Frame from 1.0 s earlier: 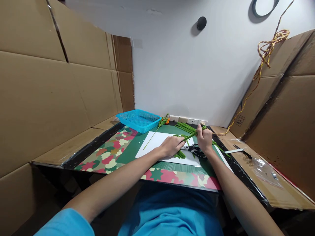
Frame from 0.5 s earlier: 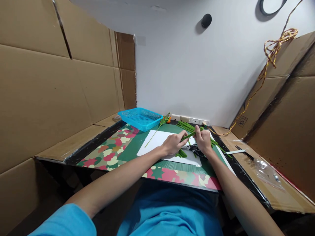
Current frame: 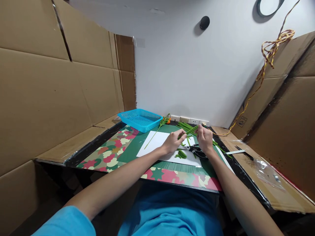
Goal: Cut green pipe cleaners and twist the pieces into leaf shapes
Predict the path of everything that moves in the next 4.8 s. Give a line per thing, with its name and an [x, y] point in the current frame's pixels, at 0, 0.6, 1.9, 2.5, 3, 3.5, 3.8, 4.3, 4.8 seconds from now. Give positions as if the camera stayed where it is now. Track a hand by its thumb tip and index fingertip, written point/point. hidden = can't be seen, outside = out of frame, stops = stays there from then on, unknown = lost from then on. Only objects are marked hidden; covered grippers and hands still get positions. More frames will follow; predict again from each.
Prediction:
green pipe cleaner: [190, 131] [186, 129] [187, 134] [188, 136] stops
right hand: [199, 126]/[195, 135] [190, 131]/[191, 141] [189, 131]/[191, 138] [192, 129]/[193, 138] [193, 128]/[194, 138] [192, 129]/[193, 139] [192, 130]/[194, 140] stops

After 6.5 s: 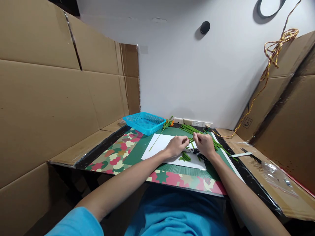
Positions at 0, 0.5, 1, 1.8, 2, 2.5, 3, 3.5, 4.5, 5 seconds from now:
left hand: [189, 141]/[187, 146] [189, 141]/[188, 145] [189, 141]/[188, 146] [189, 142]/[188, 147] [189, 142]/[188, 146] [189, 141]/[187, 145] [192, 137]/[190, 142] [190, 134]/[188, 138] [186, 131]/[184, 137] [190, 134]/[188, 140]
right hand: [194, 133]/[198, 144] [193, 134]/[198, 144] [193, 134]/[198, 144] [193, 134]/[197, 144] [193, 134]/[198, 144] [193, 134]/[198, 144] [192, 134]/[197, 144] [193, 134]/[197, 143] [193, 131]/[199, 138] [194, 130]/[196, 136]

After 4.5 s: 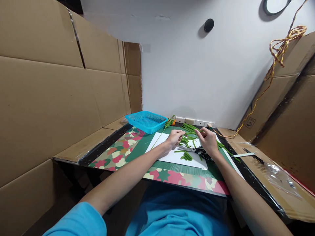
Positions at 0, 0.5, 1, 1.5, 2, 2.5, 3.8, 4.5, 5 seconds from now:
left hand: [188, 130]/[185, 136] [192, 133]/[190, 139] [189, 132]/[187, 137] [192, 134]/[189, 138] [190, 134]/[188, 138] [191, 135]/[189, 139] stops
right hand: [195, 130]/[200, 137] [195, 129]/[197, 135] [195, 134]/[195, 136] [192, 136]/[193, 142] [189, 136]/[192, 143] stops

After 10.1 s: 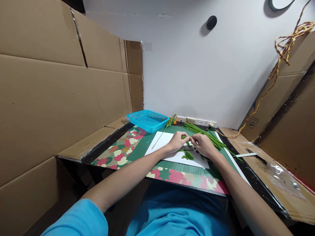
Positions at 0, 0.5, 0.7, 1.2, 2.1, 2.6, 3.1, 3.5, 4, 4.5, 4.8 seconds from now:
green pipe cleaner: [190, 137] [190, 137] [189, 137] [189, 137] [189, 137] [190, 136] [190, 133] [193, 130] [191, 134] stops
right hand: [191, 138]/[196, 145] [191, 138]/[195, 145] [190, 138]/[195, 145] [190, 138]/[195, 145] [190, 139]/[195, 145] [190, 136]/[192, 143] [193, 135]/[191, 140] [193, 136]/[188, 136] stops

